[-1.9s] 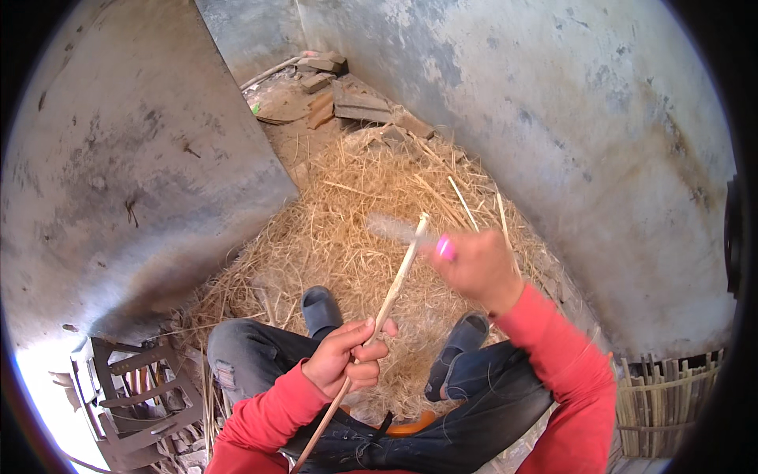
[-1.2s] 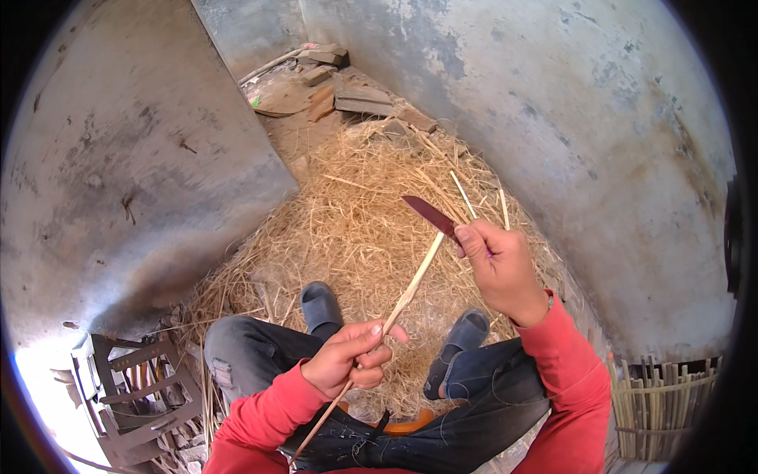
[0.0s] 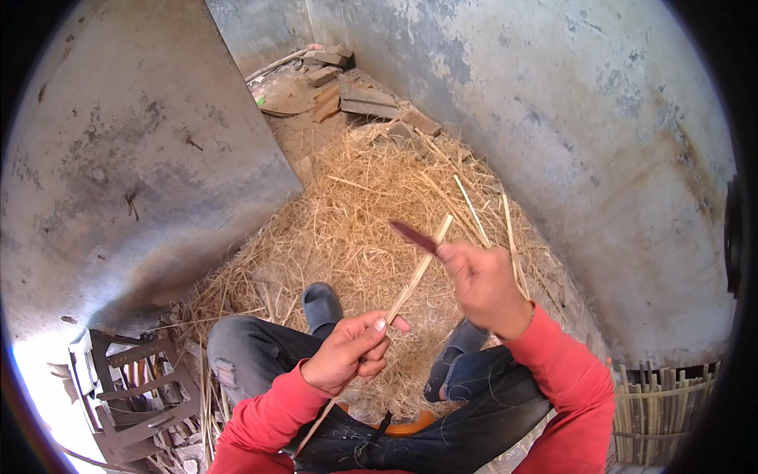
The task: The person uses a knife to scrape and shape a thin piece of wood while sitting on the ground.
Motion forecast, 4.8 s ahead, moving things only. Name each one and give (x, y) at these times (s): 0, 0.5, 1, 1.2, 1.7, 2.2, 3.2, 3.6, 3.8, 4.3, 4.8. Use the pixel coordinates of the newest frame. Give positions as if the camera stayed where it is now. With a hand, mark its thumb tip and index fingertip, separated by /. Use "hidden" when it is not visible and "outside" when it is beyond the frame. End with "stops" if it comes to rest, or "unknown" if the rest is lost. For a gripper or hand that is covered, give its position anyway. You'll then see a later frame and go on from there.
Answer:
knife with pink handle: (438, 250) (422, 272) (425, 261) (415, 285) (458, 221) (459, 228) (421, 270) (397, 301) (433, 257) (446, 247) (446, 245)
right hand: (446, 251)/(447, 267) (433, 266)/(438, 278) (434, 258)/(436, 269) (431, 271)/(427, 276) (458, 226)/(455, 237) (462, 229)/(476, 253) (425, 271)/(433, 290) (405, 297)/(410, 313) (436, 262)/(434, 288) (427, 266)/(430, 268) (447, 250)/(445, 267)

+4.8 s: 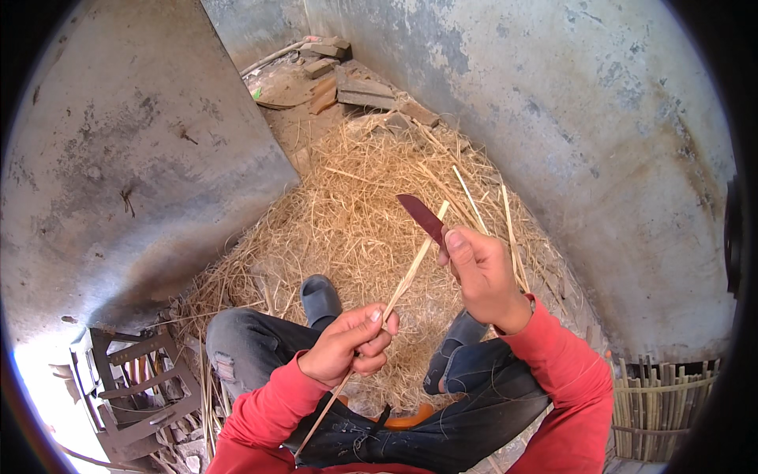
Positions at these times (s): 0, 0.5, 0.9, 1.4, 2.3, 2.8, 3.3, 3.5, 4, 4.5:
thin bamboo strip: (385, 316) (384, 320) (384, 317) (390, 321) (381, 318) (357, 328) (371, 342) (363, 336) (386, 355) (374, 329)
knife with pink handle: (442, 236) (432, 249) (399, 290) (456, 237) (426, 253) (391, 300) (494, 190) (447, 251) (484, 193) (421, 281)
left hand: (375, 311)/(394, 332) (378, 313)/(389, 335) (373, 312)/(385, 335) (385, 317)/(394, 339) (384, 318)/(396, 299) (366, 297)/(376, 326) (375, 308)/(375, 350) (362, 300)/(361, 342) (387, 321)/(382, 363) (392, 322)/(401, 305)
right hand: (442, 241)/(441, 258) (432, 257)/(435, 273) (412, 285)/(412, 295) (428, 261)/(434, 256) (435, 261)/(431, 266) (386, 312)/(413, 311) (489, 192)/(497, 232) (438, 263)/(461, 284) (473, 204)/(485, 240) (417, 286)/(439, 299)

